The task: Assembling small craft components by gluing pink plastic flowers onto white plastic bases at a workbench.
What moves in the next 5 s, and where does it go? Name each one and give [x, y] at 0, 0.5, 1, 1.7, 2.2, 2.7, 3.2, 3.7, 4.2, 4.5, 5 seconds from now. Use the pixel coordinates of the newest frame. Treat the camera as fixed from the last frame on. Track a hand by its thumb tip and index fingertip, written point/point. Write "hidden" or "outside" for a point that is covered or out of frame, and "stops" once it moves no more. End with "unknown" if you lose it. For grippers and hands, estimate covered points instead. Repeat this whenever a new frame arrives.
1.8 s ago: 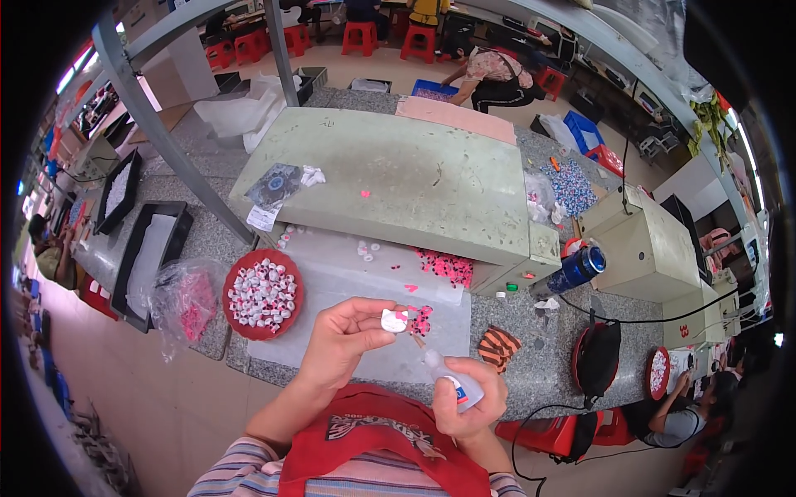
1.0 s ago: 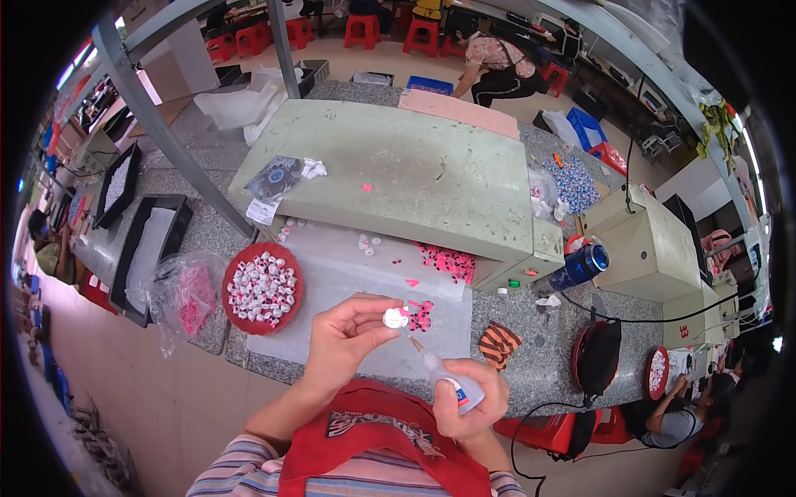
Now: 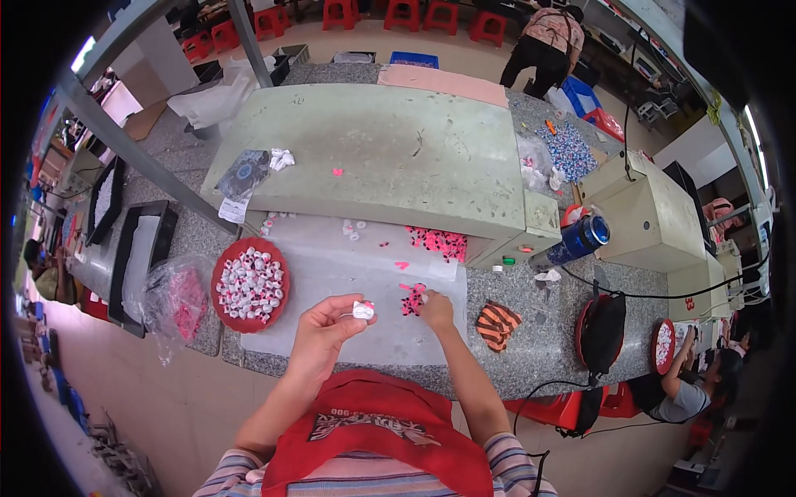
small glue bottle: [425, 299] [447, 343] [433, 350] [431, 346] [422, 333] [428, 345] [375, 320] [426, 306] [432, 278] [458, 328] [454, 329]
white plastic base: [363, 311] [388, 317] [381, 329] [381, 330] [374, 311] [381, 344] [307, 293] hidden hidden hidden hidden
small pink plastic piece: hidden [393, 335] [390, 330] [386, 334] [374, 315] hidden hidden hidden hidden hidden hidden
left hand: [361, 324]/[362, 298] [386, 328]/[386, 303] [374, 341]/[381, 315] [376, 338]/[382, 318] [366, 316]/[371, 297] [371, 350]/[371, 331] [305, 300]/[302, 289] [357, 226]/[355, 210] [374, 273]/[374, 254] [409, 290]/[403, 262] [406, 285]/[395, 257]
right hand: [419, 303]/[425, 294] [407, 335]/[411, 330] [395, 341]/[404, 331] [388, 338]/[393, 326] [389, 323]/[392, 312] [387, 351]/[389, 333] [355, 318]/[360, 312] [407, 301]/[411, 299] [423, 279]/[428, 274] [447, 325]/[451, 321] [443, 325]/[447, 320]

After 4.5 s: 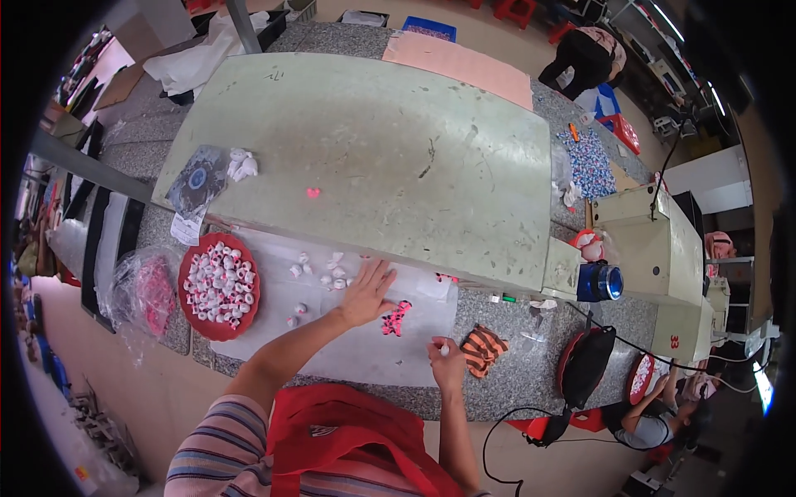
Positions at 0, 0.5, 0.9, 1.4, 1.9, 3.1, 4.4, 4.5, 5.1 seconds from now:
small glue bottle: [444, 349] [440, 354] [439, 358] [446, 357] [461, 357] [421, 321] [417, 493] [416, 492] outside
white plastic base: hidden hidden hidden hidden hidden [328, 329] [368, 413] stops
left hand: [396, 305]/[393, 273] [394, 298]/[385, 266] [406, 337]/[410, 315] [443, 239]/[442, 223] [454, 233]/[452, 219] [315, 328]/[321, 312] [370, 424]/[357, 403] [369, 425]/[357, 404] [358, 430]/[354, 399]
right hand: [433, 344]/[438, 340] [428, 349]/[433, 343] [429, 353]/[435, 347] [437, 351]/[443, 346] [449, 349]/[455, 344] [410, 323]/[421, 312] [402, 478]/[422, 481] [399, 482]/[417, 477] [402, 496]/[420, 487]

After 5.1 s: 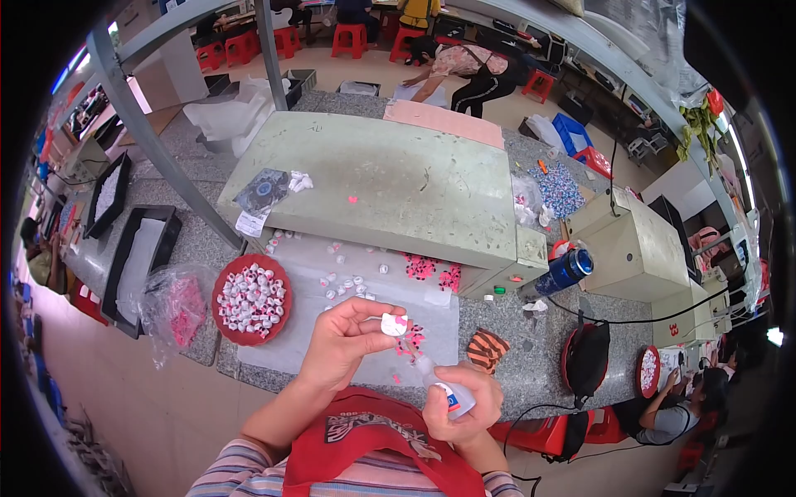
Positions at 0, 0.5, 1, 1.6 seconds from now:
small glue bottle: [449, 391] [451, 393] [449, 391] [422, 361]
right hand: [431, 387]/[445, 368] [434, 388]/[445, 371] [443, 382]/[450, 364] [414, 360]/[421, 355]

